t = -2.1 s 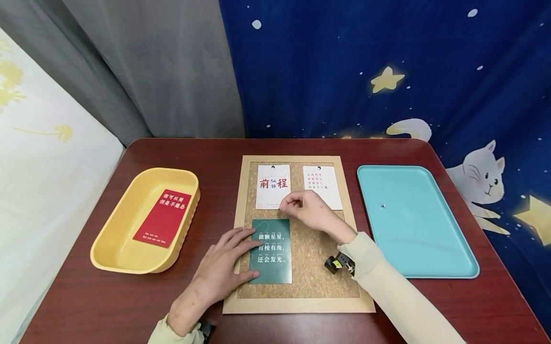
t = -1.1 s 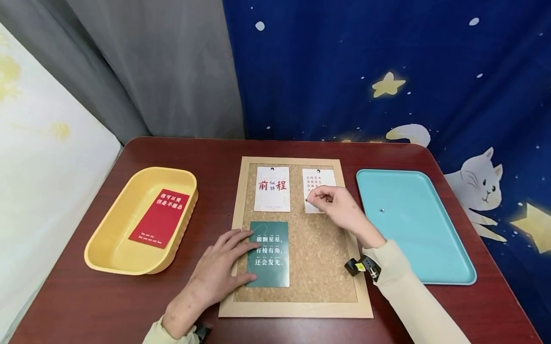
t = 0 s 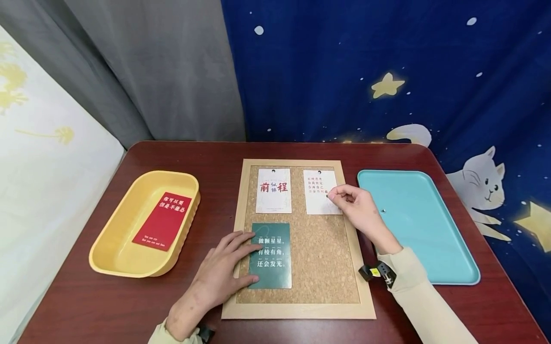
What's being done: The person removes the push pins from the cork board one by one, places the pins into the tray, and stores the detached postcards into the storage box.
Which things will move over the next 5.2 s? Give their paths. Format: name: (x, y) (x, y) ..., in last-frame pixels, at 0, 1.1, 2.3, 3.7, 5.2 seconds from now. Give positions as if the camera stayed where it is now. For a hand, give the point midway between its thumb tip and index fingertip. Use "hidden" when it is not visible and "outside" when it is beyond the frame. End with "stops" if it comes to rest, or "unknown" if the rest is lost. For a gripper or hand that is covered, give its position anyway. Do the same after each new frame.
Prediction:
small metal push pin: (327, 195) (353, 195) (372, 207) (370, 213) (370, 213)
left hand: (256, 263) (256, 263) (256, 263) (254, 253) (253, 236)
right hand: (325, 196) (351, 195) (370, 205) (361, 207) (344, 209)

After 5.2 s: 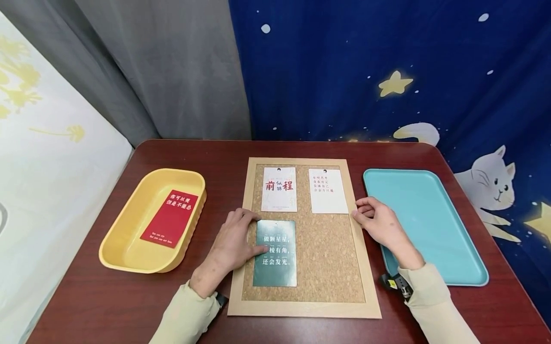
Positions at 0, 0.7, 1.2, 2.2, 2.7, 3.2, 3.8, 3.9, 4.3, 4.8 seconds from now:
green postcard with white text: (275, 252) (275, 251) (275, 247) (239, 212) (223, 208) (198, 206) (177, 206) (176, 207) (167, 207) (162, 210)
left hand: (258, 235) (259, 235) (260, 225) (220, 201) (202, 196) (178, 196) (157, 198) (155, 199) (143, 197) (139, 200)

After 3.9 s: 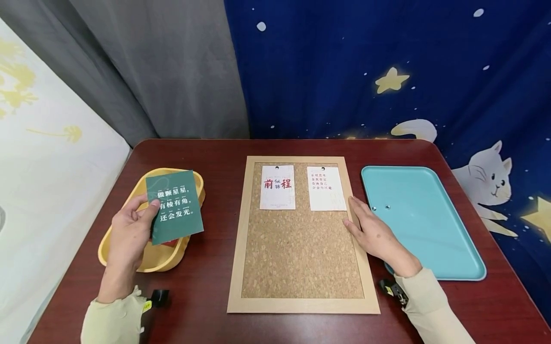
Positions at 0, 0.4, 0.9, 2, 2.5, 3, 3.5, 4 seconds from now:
green postcard with white text: (175, 206) (165, 206) (161, 209) (165, 217) (167, 219) stops
left hand: (153, 198) (142, 197) (137, 200) (141, 206) (144, 210) (148, 216) stops

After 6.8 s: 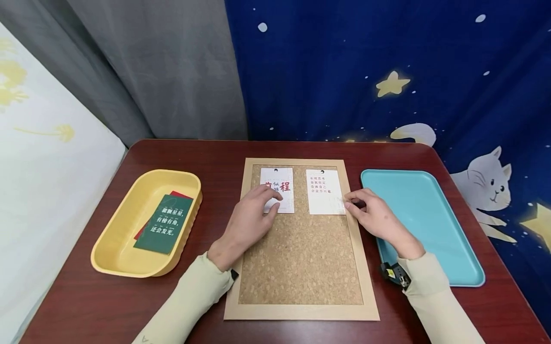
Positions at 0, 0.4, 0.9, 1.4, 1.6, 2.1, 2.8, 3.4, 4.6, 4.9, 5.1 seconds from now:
left hand: (274, 203) (289, 201) (301, 199) (310, 201) (312, 203) stops
right hand: (342, 201) (341, 195) (337, 189) (333, 185) (332, 183) (330, 179) (323, 173) (320, 171) stops

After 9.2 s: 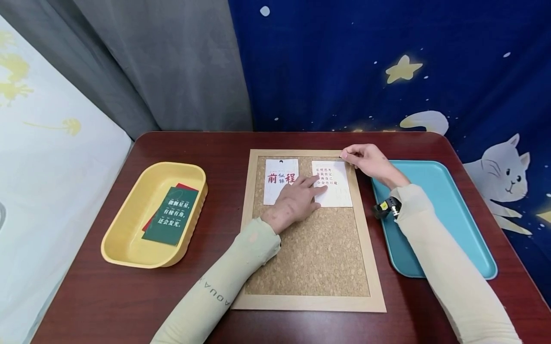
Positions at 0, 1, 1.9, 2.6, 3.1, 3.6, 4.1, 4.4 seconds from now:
small metal push pin: (341, 157) (367, 166) (381, 173) (383, 181) (382, 182) (382, 182) hidden hidden
right hand: (337, 155) (364, 163) (378, 170) (381, 176) (382, 176) (374, 172) (357, 170) (354, 165)

